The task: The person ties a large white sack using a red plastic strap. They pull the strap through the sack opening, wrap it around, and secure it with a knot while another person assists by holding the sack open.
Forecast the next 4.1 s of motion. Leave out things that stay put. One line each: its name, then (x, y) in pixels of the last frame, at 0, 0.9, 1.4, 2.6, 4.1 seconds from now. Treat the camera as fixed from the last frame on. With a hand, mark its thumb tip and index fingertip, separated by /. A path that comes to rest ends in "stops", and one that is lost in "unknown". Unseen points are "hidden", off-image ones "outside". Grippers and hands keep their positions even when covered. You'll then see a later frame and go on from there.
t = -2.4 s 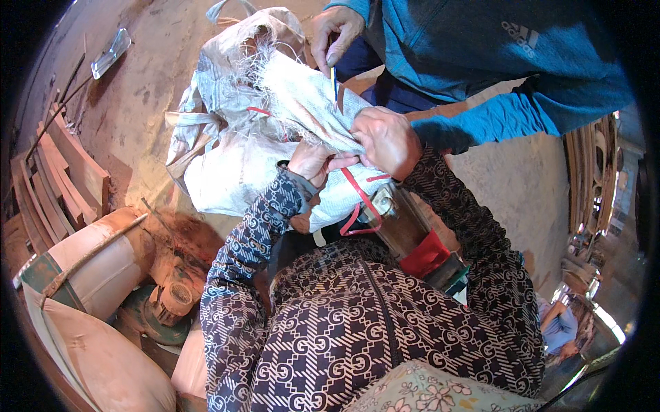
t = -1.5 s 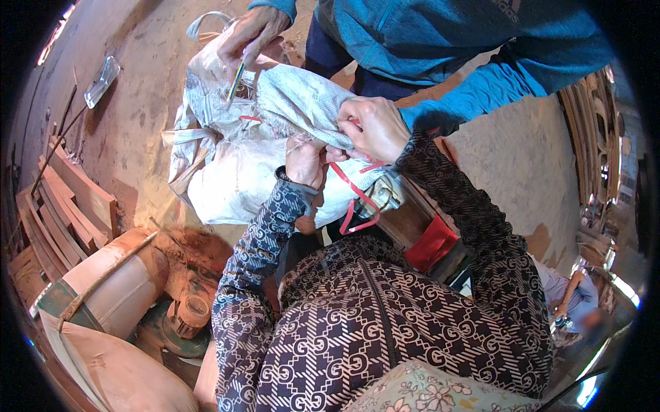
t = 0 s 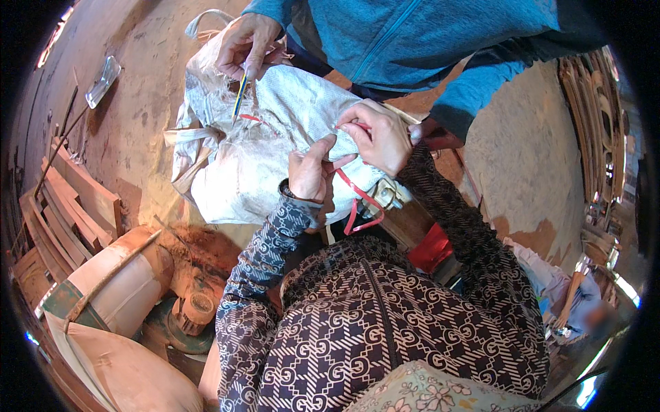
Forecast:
red plastic strap: (353, 185) (356, 188) (352, 186) (364, 194) (359, 184)
left hand: (327, 137)/(336, 138) (325, 146)/(330, 141) (318, 155)/(321, 146) (315, 146)/(318, 138) (311, 145)/(313, 136)
right hand: (347, 126)/(347, 120) (331, 133)/(338, 128) (325, 143)/(328, 141) (327, 163)/(332, 144) (321, 132)/(329, 130)

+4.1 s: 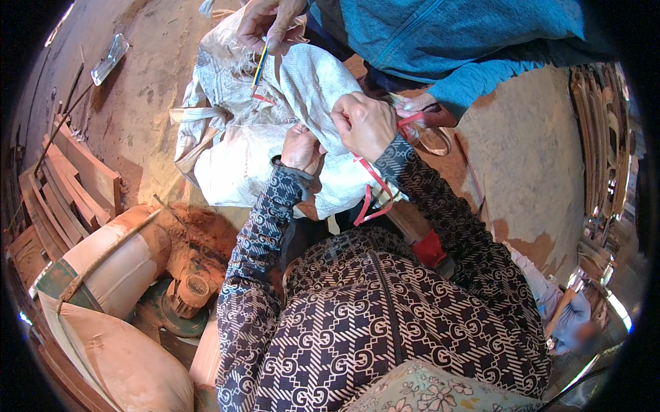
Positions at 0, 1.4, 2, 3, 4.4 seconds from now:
large white woven sack: (273, 122) (265, 119) (266, 121) (270, 120) (260, 120)
red plastic strap: (369, 170) (324, 122) (384, 121) (344, 117) (338, 122)
left hand: (322, 127)/(324, 118) (292, 124)/(296, 119) (288, 138)/(297, 138) (323, 136)/(330, 134) (326, 138)/(330, 130)
right hand: (335, 114)/(343, 113) (318, 125)/(317, 118) (328, 121)/(318, 107) (347, 121)/(351, 111) (341, 122)/(346, 113)

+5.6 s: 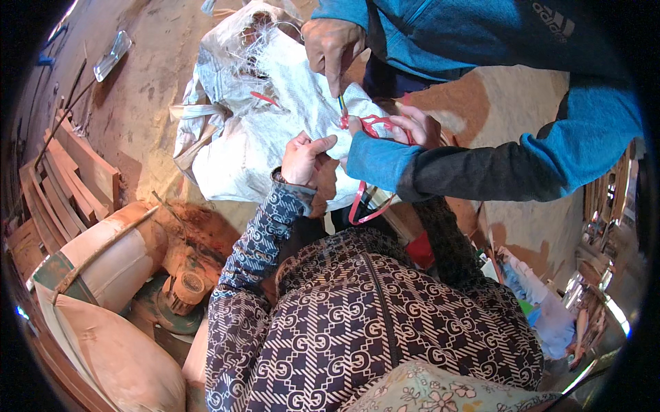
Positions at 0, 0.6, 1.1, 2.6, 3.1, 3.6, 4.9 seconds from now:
large white woven sack: (268, 115) (289, 102) (292, 112) (304, 113) (289, 104) (279, 99) (322, 104)
left hand: (333, 134)/(332, 131) (330, 134)/(335, 129) (314, 123)/(321, 128) (364, 127)/(367, 126) (366, 134)/(370, 133) (376, 125)/(378, 124) (372, 127)/(374, 126)
right hand: (393, 129)/(394, 116) (420, 200)/(430, 185) (392, 207)/(414, 200) (453, 247)/(471, 253) (452, 249)/(467, 254) (454, 243)/(470, 248) (456, 244)/(473, 251)

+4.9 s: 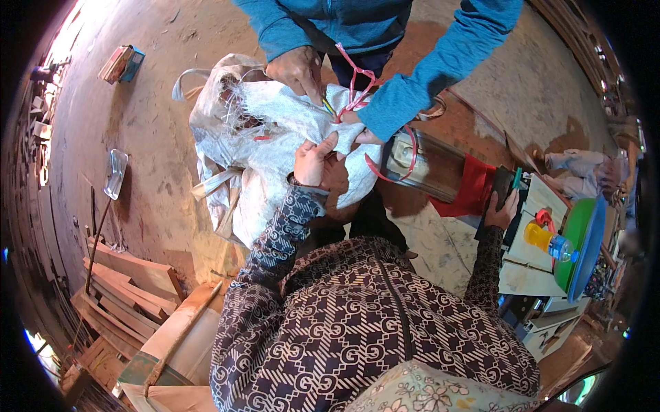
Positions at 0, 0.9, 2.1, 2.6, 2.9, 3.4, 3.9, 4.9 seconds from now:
large white woven sack: (273, 146) (284, 150) (316, 130) (325, 138) (325, 140) (324, 145) (281, 138) (281, 143)
red plastic strap: (353, 101) (353, 101) (353, 101) (353, 101) (353, 101) (353, 101) (353, 101) (353, 119)
left hand: (332, 135)/(335, 132) (313, 134)/(322, 128) (321, 122)/(328, 122) (326, 123)/(333, 123) (323, 121)/(330, 121) (315, 118)/(324, 118) (315, 118)/(326, 116) (342, 111)/(349, 116)
right hand: (497, 191)/(518, 188) (489, 193)/(514, 192) (501, 175)/(515, 169) (473, 197)/(501, 183) (474, 198)/(502, 183) (473, 199)/(502, 184) (540, 167)/(548, 161) (431, 184)/(431, 176)

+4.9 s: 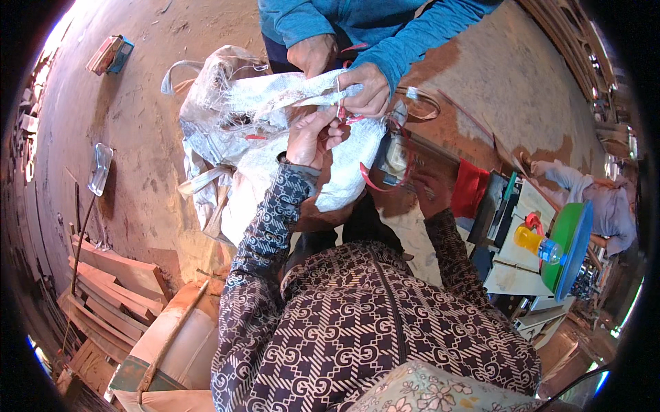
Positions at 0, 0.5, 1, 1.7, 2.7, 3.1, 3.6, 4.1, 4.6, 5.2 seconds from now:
large white woven sack: (263, 142) (260, 147) (262, 169) (260, 173) (265, 178) (309, 195) (307, 170) (312, 156) (298, 149) (298, 166)
red plastic strap: (343, 117) (336, 129) (297, 181) (290, 219) (220, 197) (250, 200) (271, 159) (271, 135) (290, 151) (295, 172)
left hand: (328, 110)/(335, 114) (331, 121)/(337, 122) (284, 205)/(286, 209) (269, 255)/(266, 242) (205, 200)/(210, 199) (251, 181)/(254, 182) (254, 162)/(258, 165) (230, 153)/(235, 157) (244, 193)/(249, 201) (260, 204)/(266, 206)
right hand: (416, 184)/(417, 176) (402, 174)/(401, 168) (354, 160)/(351, 150) (287, 208)/(281, 222) (329, 175)/(341, 143) (343, 163)/(352, 154) (362, 153)/(371, 148) (387, 130)/(391, 127) (388, 150)/(394, 150) (360, 147)/(355, 140)

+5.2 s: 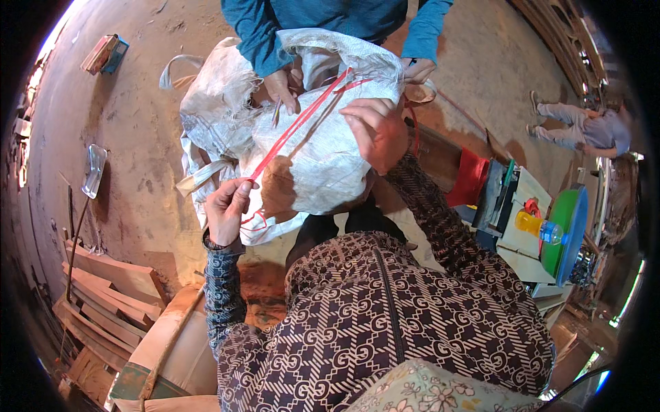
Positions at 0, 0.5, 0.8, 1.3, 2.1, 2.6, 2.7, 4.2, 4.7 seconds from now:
large white woven sack: (289, 139) (284, 131) (287, 136) (384, 120) stops
red plastic strap: (284, 139) (298, 156) (294, 189) (358, 203) (377, 133) (377, 173) (382, 174) (494, 112) (398, 70)
left hand: (247, 184)/(255, 187) (267, 197)/(275, 207) (248, 254)/(254, 261) (334, 161)/(347, 145) (318, 144)/(314, 145) (350, 179)/(340, 190) (332, 183)/(325, 195) (488, 107)/(479, 116) (493, 119)/(479, 128)
right hand: (355, 116)/(350, 109) (329, 137)/(315, 109) (343, 132)/(341, 126) (365, 249)/(357, 246) (588, 182)/(585, 173) (420, 186)/(409, 184) (435, 178)/(425, 185) (513, 119)/(506, 118) (492, 126)/(487, 111)

